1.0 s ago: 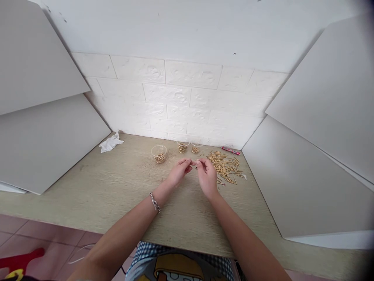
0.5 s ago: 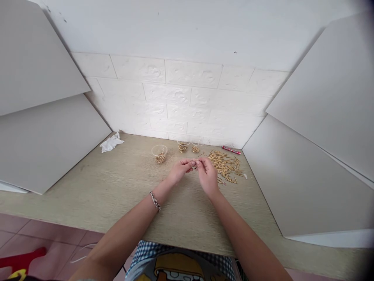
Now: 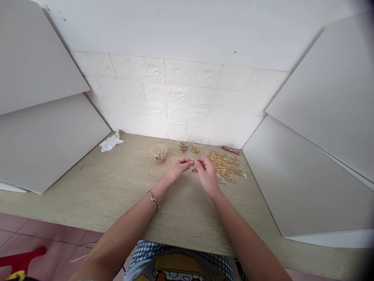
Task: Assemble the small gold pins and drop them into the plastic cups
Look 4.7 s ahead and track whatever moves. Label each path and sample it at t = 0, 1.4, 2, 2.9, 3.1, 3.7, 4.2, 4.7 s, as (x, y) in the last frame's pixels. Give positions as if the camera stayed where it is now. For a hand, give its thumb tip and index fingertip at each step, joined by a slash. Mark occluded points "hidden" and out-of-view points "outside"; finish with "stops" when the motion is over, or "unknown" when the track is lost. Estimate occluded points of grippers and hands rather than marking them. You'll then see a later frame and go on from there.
right hand: (196, 161)/(195, 162) (195, 163)/(193, 164) (196, 164)/(193, 164) (195, 165)/(192, 165) (195, 166)/(192, 166) stops

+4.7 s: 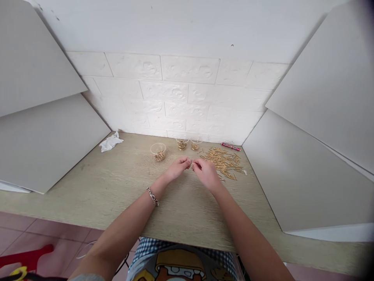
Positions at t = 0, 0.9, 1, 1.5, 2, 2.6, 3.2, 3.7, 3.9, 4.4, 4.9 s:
right hand: (194, 164)/(190, 166) (194, 164)/(191, 167) (194, 164)/(191, 167) (194, 164)/(191, 166) (194, 161)/(192, 165) (193, 162)/(191, 162) (200, 157)/(198, 165) (195, 162)/(194, 162) stops

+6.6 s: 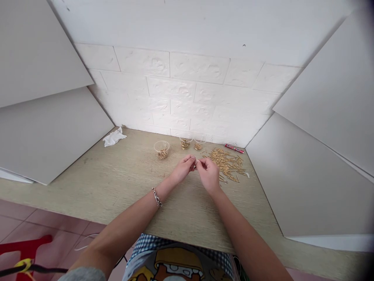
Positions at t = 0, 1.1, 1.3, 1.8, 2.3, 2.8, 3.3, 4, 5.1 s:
left hand: (198, 157)/(193, 164) (196, 157)/(193, 164) (196, 157)/(194, 165) (200, 162)/(198, 169) (192, 159)/(194, 166) (190, 159)/(193, 165) (191, 160)/(193, 166) (196, 154)/(197, 158) (211, 143)/(204, 142)

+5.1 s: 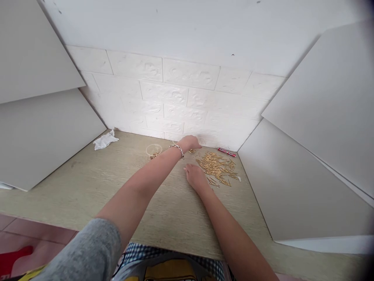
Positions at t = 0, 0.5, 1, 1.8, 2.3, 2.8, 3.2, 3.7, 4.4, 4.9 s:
left hand: (204, 147)/(198, 146) (195, 148)/(192, 158) (186, 168)/(186, 168) (185, 164)/(183, 164) (184, 161)/(183, 164) (183, 162)/(183, 163) (185, 164)/(185, 165) (188, 167)/(187, 169) stops
right hand: (186, 169)/(187, 171) (188, 167)/(187, 170) (190, 164)/(190, 173) (194, 161)/(194, 169) (193, 162)/(192, 166) (189, 163)/(189, 167) (187, 164)/(184, 168) (187, 165)/(185, 167) (186, 168)/(184, 169) (187, 167)/(183, 165)

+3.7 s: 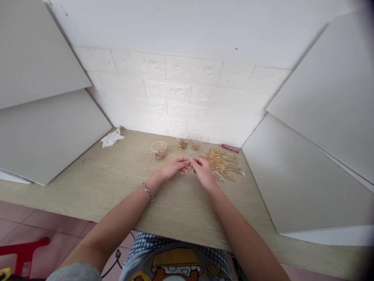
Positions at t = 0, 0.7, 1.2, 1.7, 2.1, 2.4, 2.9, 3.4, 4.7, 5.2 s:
right hand: (191, 160)/(189, 163) (190, 163)/(188, 164) (191, 162)/(187, 161) (192, 160)/(190, 163) (191, 160)/(189, 163) (191, 160)/(190, 162) (194, 158)/(193, 161) (197, 155)/(194, 162) (193, 159)/(193, 160) (192, 161)/(190, 161)

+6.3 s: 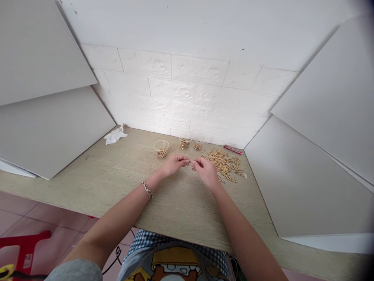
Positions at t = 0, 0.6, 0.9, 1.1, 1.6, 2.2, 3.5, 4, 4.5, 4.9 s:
left hand: (190, 162)/(189, 166) (188, 162)/(188, 167) (188, 163)/(189, 167) (188, 162)/(188, 166) (189, 162)/(189, 166) (189, 163)/(190, 167) (191, 165)/(191, 169) (192, 163)/(195, 164) (189, 169)/(191, 168) (188, 171)/(189, 172)

